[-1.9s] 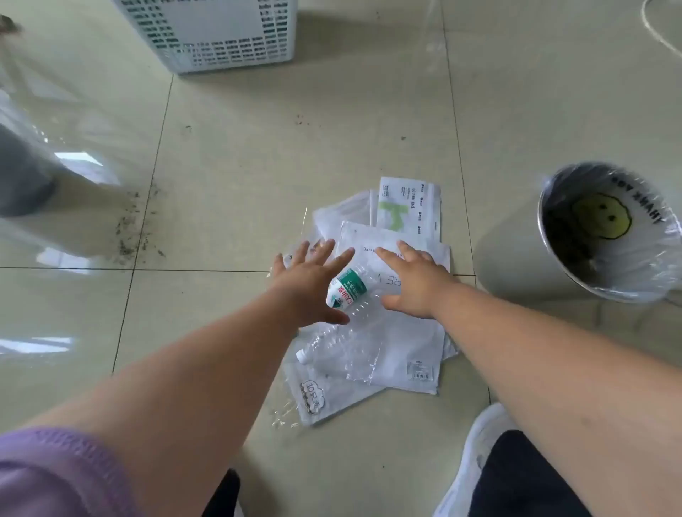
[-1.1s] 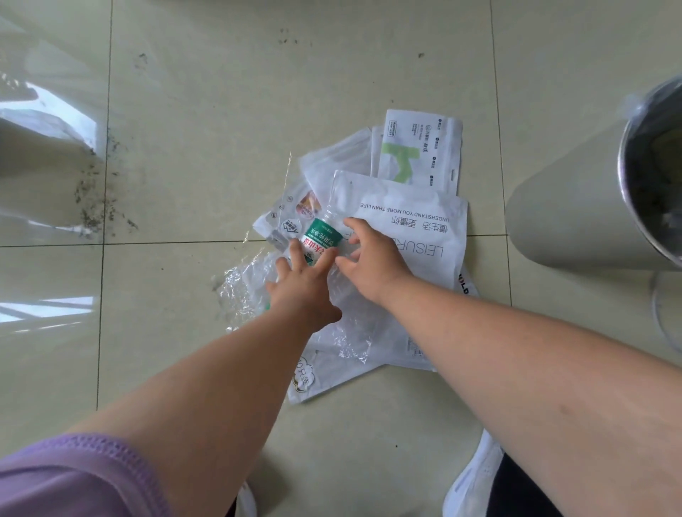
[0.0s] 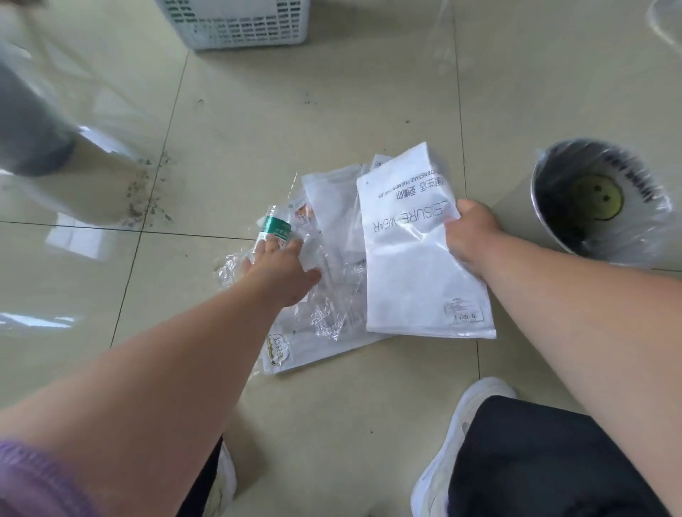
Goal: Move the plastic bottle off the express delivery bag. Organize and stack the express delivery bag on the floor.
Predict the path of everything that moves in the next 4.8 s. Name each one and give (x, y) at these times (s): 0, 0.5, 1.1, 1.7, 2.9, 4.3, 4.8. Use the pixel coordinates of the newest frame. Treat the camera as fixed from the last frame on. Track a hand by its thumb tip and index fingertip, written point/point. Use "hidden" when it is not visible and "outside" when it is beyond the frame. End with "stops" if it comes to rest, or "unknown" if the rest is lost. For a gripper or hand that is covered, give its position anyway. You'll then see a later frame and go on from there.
green-label plastic bottle: (272, 237) (280, 236) (291, 234) (291, 234) (329, 235) (385, 275) (385, 275)
clear ribbed bottle with white cap: (319, 269) (319, 269) (319, 269) (319, 269) (356, 298) (429, 251) (429, 251)
large white Leisure Wear bag: (421, 250) (328, 234) (232, 288) (268, 309) (262, 297) (271, 299) (268, 295)
crinkled clear plastic wrapper: (334, 304) (328, 297) (324, 291) (312, 246) (245, 282) (254, 276) (251, 265)
small frosted white bag: (335, 208) (335, 208) (335, 208) (335, 208) (335, 208) (355, 220) (328, 218)
left hand: (320, 267)/(296, 234) (264, 237)/(262, 242) (186, 295)/(186, 297) (204, 305)/(220, 280) (214, 302)/(201, 266) (218, 303)/(213, 266) (231, 284)/(231, 264)
right hand: (451, 220)/(443, 221) (422, 218)/(419, 218) (329, 290)/(342, 295) (346, 222)/(359, 240) (319, 252)/(356, 233) (418, 231)/(411, 235) (334, 227)/(340, 235)

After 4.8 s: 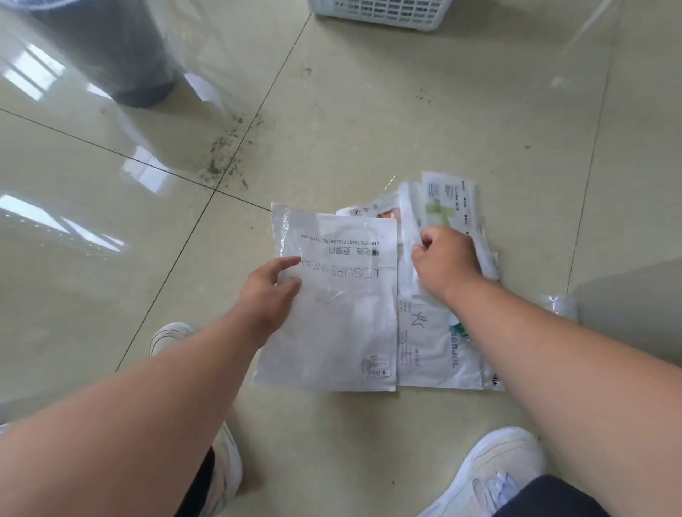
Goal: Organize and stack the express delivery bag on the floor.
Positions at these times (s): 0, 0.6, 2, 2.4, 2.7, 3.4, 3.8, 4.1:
large white Leisure Wear bag: (330, 302) (321, 309) (319, 310) (322, 304) (320, 307) (328, 314) (314, 310) (317, 308)
small frosted white bag: (413, 235) (305, 290) (284, 287) (299, 287) (303, 290) (314, 300) (300, 296) hidden
white pouch with green print: (452, 213) (452, 213) (323, 267) (373, 247) (295, 265) (294, 272) (281, 271) (282, 266)
small clear plastic sleeve: hidden hidden (384, 206) (384, 206) (384, 206) (398, 218) (373, 209) (276, 250)
left hand: (296, 279)/(301, 256) (270, 292)/(273, 239) (277, 286)/(276, 270) (270, 287)/(285, 274) (286, 288)/(286, 274) (277, 302)/(279, 280) (258, 302)/(271, 263) (287, 267)/(282, 267)
right hand: (424, 250)/(430, 261) (368, 270)/(363, 257) (299, 329)/(340, 282) (372, 290)/(379, 251) (275, 331)/(298, 279) (402, 265)/(411, 221) (384, 247)/(385, 229) (284, 286)/(297, 271)

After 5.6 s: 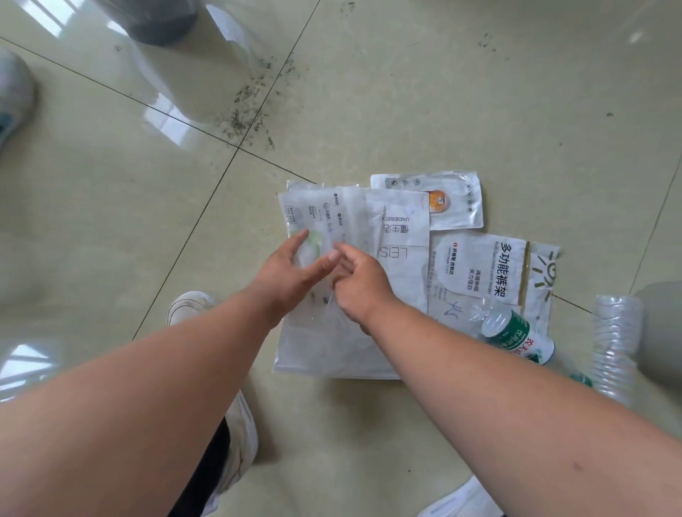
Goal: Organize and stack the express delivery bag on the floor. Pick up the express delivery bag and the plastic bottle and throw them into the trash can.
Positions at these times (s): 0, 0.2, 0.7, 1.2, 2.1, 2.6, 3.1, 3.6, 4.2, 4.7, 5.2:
green-label plastic bottle: (527, 342) (527, 342) (527, 342) (527, 342) (527, 342) (539, 340) (547, 338) (559, 340) (574, 343) stops
large white Leisure Wear bag: (355, 292) (357, 290) (352, 282) (344, 289) (350, 286) (352, 297) (385, 315) (395, 339) (360, 340) (367, 336) (343, 283)
clear bag with barcode sticker: (332, 267) (328, 245) (359, 263) (341, 279) (342, 271) (377, 308) (431, 309) (431, 317) hidden hidden hidden
small packet with orange picture: (430, 200) (430, 200) (430, 200) (429, 214) (313, 227) (327, 269) (423, 266) (429, 274) (368, 278) (378, 267) hidden
white JOLDA printed bags: (469, 298) (469, 298) (469, 298) (469, 298) (469, 298) (469, 298) (469, 298) (558, 324) (478, 282) (467, 268) (516, 309)
left hand: (343, 252)/(309, 229) (332, 274)/(326, 245) (300, 254)/(262, 193) (295, 264)/(302, 234) (323, 240)/(322, 246) (326, 268)/(281, 222) (387, 248)/(389, 242) (402, 260)/(402, 241) (348, 267)/(337, 272) (344, 297)/(353, 287) (365, 219)/(368, 223)
right hand: (331, 272)/(329, 249) (351, 239)/(352, 241) (443, 237)/(464, 203) (464, 246)/(461, 235) (314, 290)/(311, 276) (455, 335)/(487, 279) (498, 327)/(528, 287) (517, 306)/(554, 267) (448, 294)/(472, 319) (415, 325)/(420, 317) (501, 282)/(488, 266)

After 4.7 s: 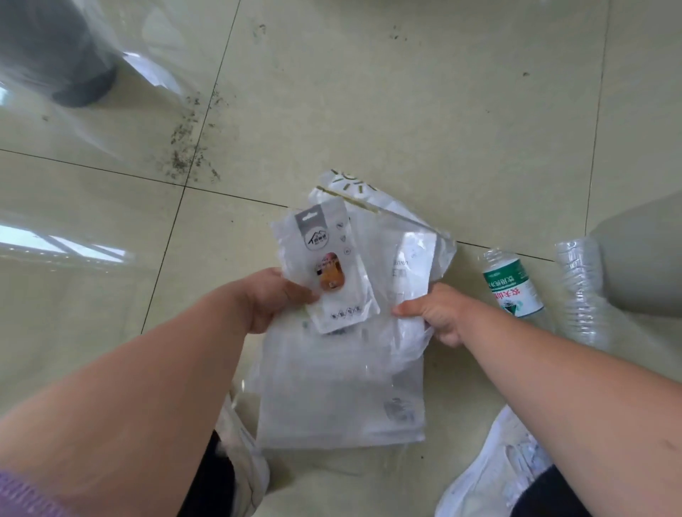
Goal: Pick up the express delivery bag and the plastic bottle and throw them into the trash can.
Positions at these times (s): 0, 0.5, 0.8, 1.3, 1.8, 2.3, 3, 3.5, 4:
green-label plastic bottle: (518, 297) (518, 297) (518, 297) (518, 297) (501, 291) (484, 286) (407, 273) (382, 275) (379, 268)
clear ribbed bottle with white cap: (582, 295) (582, 295) (582, 295) (582, 295) (582, 295) (582, 295) (582, 295) (571, 296) (419, 275)
large white Leisure Wear bag: (346, 336) (305, 291) (327, 274) (382, 264) (404, 286) (401, 300) (422, 304) (403, 302) (402, 303)
white JOLDA printed bags: (389, 250) (380, 293) (394, 303) (387, 287) (411, 298) (404, 312) (425, 315) (406, 311) (403, 316)
left hand: (315, 304)/(323, 293) (307, 226)/(312, 228) (352, 213)/(374, 202) (332, 180)/(375, 220) (384, 256)/(383, 247) (377, 266)/(372, 244) (424, 283)/(399, 240) (395, 281)/(378, 259) (390, 263)/(380, 260)
right hand: (389, 314)/(395, 305) (458, 253)/(442, 241) (374, 270)/(366, 239) (393, 259)/(394, 260) (472, 209)/(471, 235) (457, 255)/(479, 253) (467, 229)/(458, 233) (541, 288)/(598, 252) (412, 247)/(430, 249)

